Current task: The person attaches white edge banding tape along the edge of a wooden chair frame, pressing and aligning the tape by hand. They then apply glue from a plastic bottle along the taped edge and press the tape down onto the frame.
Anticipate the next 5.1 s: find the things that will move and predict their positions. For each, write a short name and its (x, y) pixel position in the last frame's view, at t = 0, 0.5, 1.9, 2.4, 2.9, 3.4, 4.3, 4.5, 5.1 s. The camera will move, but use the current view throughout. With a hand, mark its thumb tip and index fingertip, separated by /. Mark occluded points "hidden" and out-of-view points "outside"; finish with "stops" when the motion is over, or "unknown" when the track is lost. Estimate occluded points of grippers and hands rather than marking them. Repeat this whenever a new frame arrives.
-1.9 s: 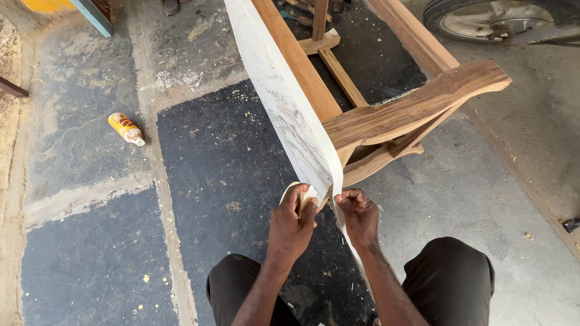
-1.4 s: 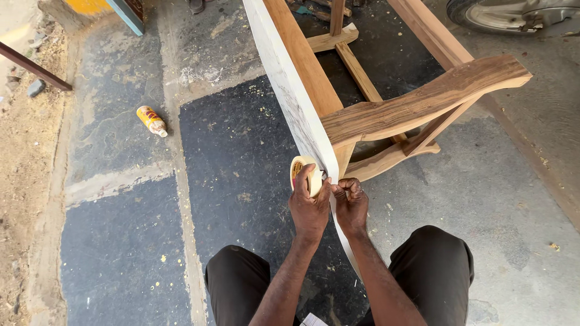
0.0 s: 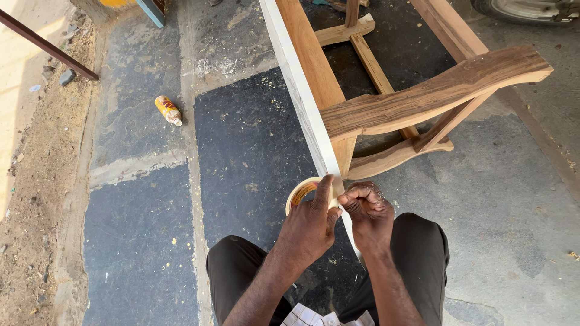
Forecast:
roll of masking tape: (310, 196) (299, 167) (237, 144) (238, 139) (250, 156) (249, 160) (257, 163) (250, 171) (259, 180)
white edge banding strip: (343, 204) (343, 204) (268, 172) (263, 163) (277, 164) (284, 169) (291, 172) (291, 174) (298, 170)
left hand: (341, 211)/(328, 173) (319, 167)/(316, 166) (258, 136)/(260, 146) (275, 144)/(264, 136) (284, 172)/(269, 144) (287, 174)/(268, 142) (290, 175)/(275, 145) (268, 174)/(269, 158) (269, 174)/(274, 159)
right hand: (340, 198)/(346, 195) (337, 150)/(337, 155) (273, 165)/(291, 159) (281, 170)/(291, 166) (289, 174)/(295, 173) (297, 176)/(297, 174) (299, 180)/(301, 175) (297, 182)/(299, 178) (304, 181)/(306, 176)

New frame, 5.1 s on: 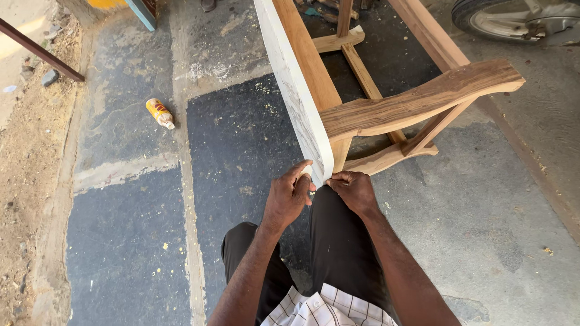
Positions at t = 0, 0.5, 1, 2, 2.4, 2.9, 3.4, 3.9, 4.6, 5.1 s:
wooden table with white marble-pattern top: (353, 113) (353, 113) (353, 113) (353, 113) (353, 113) (353, 113) (353, 113) (293, 90) (249, 12) outside
roll of masking tape: (304, 179) (304, 194) (290, 171) (285, 144) (278, 144) (220, 178) (189, 268) (178, 221) stops
white edge banding strip: (327, 172) (326, 161) (326, 161) (326, 161) (314, 150) (311, 148) (287, 165) stops
left hand: (306, 176)/(308, 162) (327, 217)/(315, 168) (329, 174)/(321, 164) (320, 159)/(316, 155) (307, 157)/(311, 153) (233, 178)/(238, 177) (213, 258)/(196, 241) (331, 98)/(317, 81) (292, 55)/(265, 76) outside
right hand: (328, 183)/(329, 179) (331, 199)/(333, 189) (341, 162)/(344, 161) (333, 148)/(334, 145) (309, 156)/(319, 148) (297, 150)/(313, 158) (344, 168)/(349, 168) (315, 158)/(321, 171) (324, 156)/(315, 180) outside/(270, 26)

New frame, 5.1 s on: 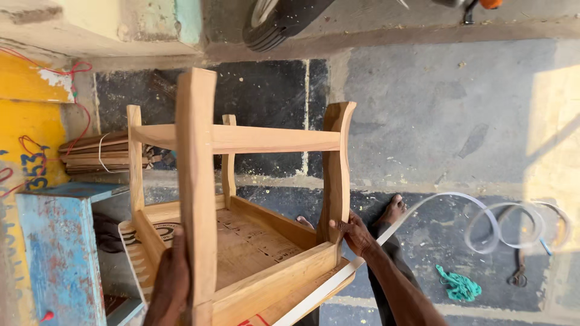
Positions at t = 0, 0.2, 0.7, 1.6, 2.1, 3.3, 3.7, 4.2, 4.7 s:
wooden table with white marble-pattern top: (249, 226) (258, 253) (314, 237) (271, 208) (327, 232) (346, 224) stops
white edge banding strip: (394, 226) (394, 226) (394, 226) (394, 226) (438, 318) (374, 286) (394, 284) (364, 283) (366, 277)
left hand: (176, 230)/(205, 252) (111, 269)/(160, 282) (203, 208)/(231, 233) (199, 187)/(209, 188) (290, 319)/(283, 281) (319, 271)/(293, 245) (245, 255)/(243, 240) (250, 255)/(247, 242) (245, 246)/(238, 232)
right hand: (329, 217)/(327, 202) (372, 270)/(362, 237) (426, 282)/(426, 249) (368, 239)/(392, 195) (448, 325)/(439, 258) (415, 295)/(405, 274) (302, 295)/(292, 257) (279, 274)/(260, 264) (279, 268)/(261, 260)

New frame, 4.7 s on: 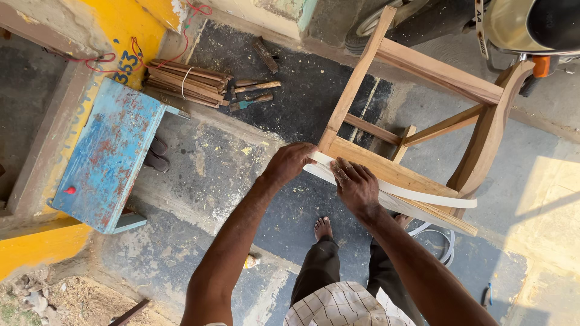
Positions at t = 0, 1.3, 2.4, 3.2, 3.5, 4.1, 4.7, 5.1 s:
white edge banding strip: (403, 192) (407, 209) (389, 175) (404, 168) (408, 172) (458, 215) (493, 185) (466, 200)
left hand: (313, 161)/(315, 148) (379, 206)/(379, 172) (434, 210)/(451, 171) (332, 155)/(326, 131) (362, 170)/(357, 148) (459, 267)/(463, 258) (473, 195)/(483, 161) (298, 284)/(292, 273)
right hand: (339, 176)/(333, 163) (450, 238)/(456, 223) (448, 214)/(447, 204) (458, 207)/(459, 198) (452, 206)/(454, 197) (506, 246)/(510, 226) (542, 202)/(552, 184) (525, 232)/(538, 219)

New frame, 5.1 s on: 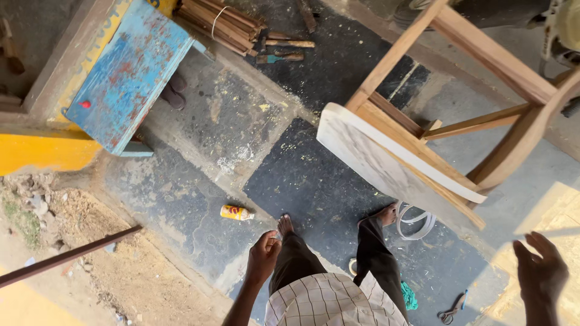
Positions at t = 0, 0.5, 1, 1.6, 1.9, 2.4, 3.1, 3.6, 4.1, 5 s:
glue bottle with yellow label: (237, 213) (237, 213) (237, 183) (340, 173) (429, 149) outside hidden hidden hidden (449, 77)
left hand: (281, 238)/(277, 228) (229, 199)/(216, 222) (234, 177)/(237, 172) (345, 168)/(357, 141) (464, 151)/(459, 108) unknown
right hand: (517, 241)/(535, 232) (349, 263)/(354, 258) (286, 249)/(287, 230) (328, 274)/(350, 260) (380, 264)/(409, 253) (444, 256)/(514, 250) (506, 266)/outside (530, 187)/outside (505, 128)/(525, 87) (392, 237)/(421, 214)

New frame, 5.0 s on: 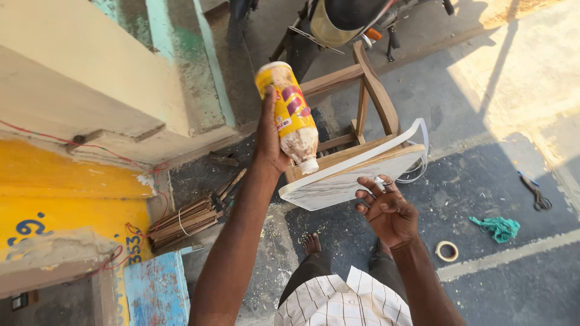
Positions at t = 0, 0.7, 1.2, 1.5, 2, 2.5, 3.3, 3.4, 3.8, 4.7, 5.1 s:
glue bottle with yellow label: (288, 116) (303, 157) (268, 161) (269, 163) (269, 164) (272, 166) (286, 164) (284, 165) (283, 164) (288, 166) (302, 162)
left hand: (269, 93)/(293, 93) (303, 130)/(316, 146) (263, 131)/(282, 151) (264, 133)/(283, 151) (263, 134)/(282, 152) (267, 136)/(285, 151) (278, 135)/(300, 150) (277, 136)/(298, 149) (274, 136)/(296, 150) (278, 139)/(301, 153) (292, 135)/(313, 147)
right hand: (384, 208)/(377, 177) (310, 230)/(309, 204) (312, 212)/(304, 185) (311, 213)/(301, 191) (316, 217)/(302, 193) (308, 211)/(297, 187) (316, 215)/(314, 186) (308, 218)/(301, 190) (321, 206)/(319, 176) (320, 227)/(320, 193) (317, 239)/(313, 212)

